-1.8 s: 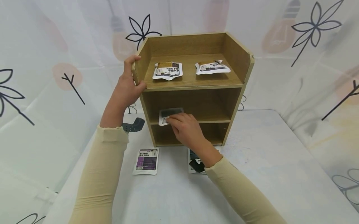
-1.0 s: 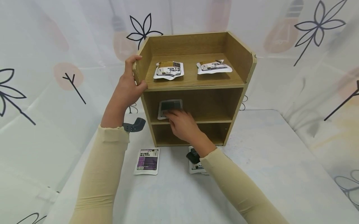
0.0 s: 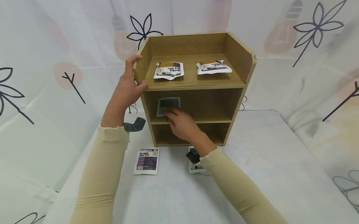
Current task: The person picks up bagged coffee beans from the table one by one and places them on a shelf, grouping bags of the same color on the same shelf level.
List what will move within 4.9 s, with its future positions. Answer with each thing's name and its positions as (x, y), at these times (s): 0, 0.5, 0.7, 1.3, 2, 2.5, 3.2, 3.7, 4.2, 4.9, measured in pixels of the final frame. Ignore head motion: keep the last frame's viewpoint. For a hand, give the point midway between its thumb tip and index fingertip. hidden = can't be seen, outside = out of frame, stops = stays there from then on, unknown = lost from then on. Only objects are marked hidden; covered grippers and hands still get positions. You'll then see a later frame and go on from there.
green and white coffee bag: (197, 161) (197, 161) (197, 161) (197, 161) (197, 161) (200, 159) (200, 158) (200, 158) (198, 155) (200, 147)
right hand: (170, 116) (173, 124) (173, 127) (178, 139) (189, 153) (195, 161) (199, 168) (200, 167) (200, 161) (202, 150)

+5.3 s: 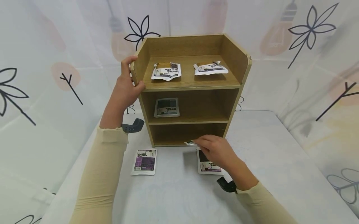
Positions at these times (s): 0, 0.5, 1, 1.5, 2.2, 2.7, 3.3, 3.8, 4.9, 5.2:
green and white coffee bag: (195, 142) (196, 134) (198, 124) (204, 116) (206, 118) (206, 116) (206, 109) (205, 106) stops
right hand: (201, 145) (205, 137) (209, 128) (212, 121) (211, 123) (209, 123) (207, 118) (208, 114) (209, 118) (209, 122)

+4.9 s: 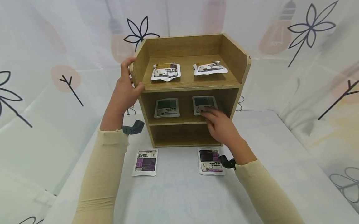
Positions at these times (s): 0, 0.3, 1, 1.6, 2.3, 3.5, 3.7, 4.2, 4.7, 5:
purple and white coffee bag: (210, 161) (210, 161) (210, 161) (210, 161) (210, 161) (209, 156) (209, 155) (210, 152) (211, 148) (210, 144)
right hand: (209, 118) (209, 122) (210, 139) (209, 154) (211, 167) (216, 162) (216, 160) (217, 154) (217, 150) (216, 146)

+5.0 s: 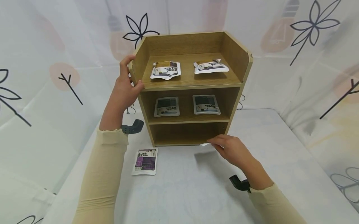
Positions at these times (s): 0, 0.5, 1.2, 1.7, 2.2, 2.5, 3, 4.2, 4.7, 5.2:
purple and white coffee bag: (210, 144) (208, 139) (207, 141) (206, 138) (205, 135) stops
right hand: (216, 145) (216, 139) (213, 145) (211, 145) (210, 143) (209, 141) (208, 139) (206, 141) (200, 144) (189, 147)

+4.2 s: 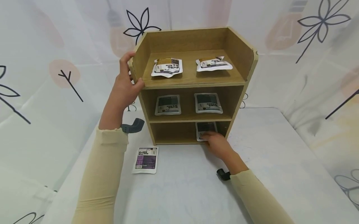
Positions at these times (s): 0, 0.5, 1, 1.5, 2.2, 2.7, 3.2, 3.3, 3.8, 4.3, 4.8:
purple and white coffee bag: (146, 160) (146, 160) (146, 160) (146, 160) (146, 160) (146, 160) (145, 160) (145, 160) (150, 160) (151, 162) (155, 161)
right hand: (208, 141) (201, 143) (191, 146) (179, 150) (163, 156) (153, 164) (149, 169) (150, 169) (157, 165) (160, 168) (165, 165)

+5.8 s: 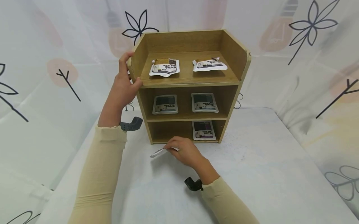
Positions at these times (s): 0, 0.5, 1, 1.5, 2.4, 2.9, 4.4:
purple and white coffee bag: (163, 151) (168, 142) (173, 137) (173, 136) (171, 134) stops
right hand: (171, 150) (176, 141) (180, 138) (179, 140) (175, 141) (175, 140) (178, 138)

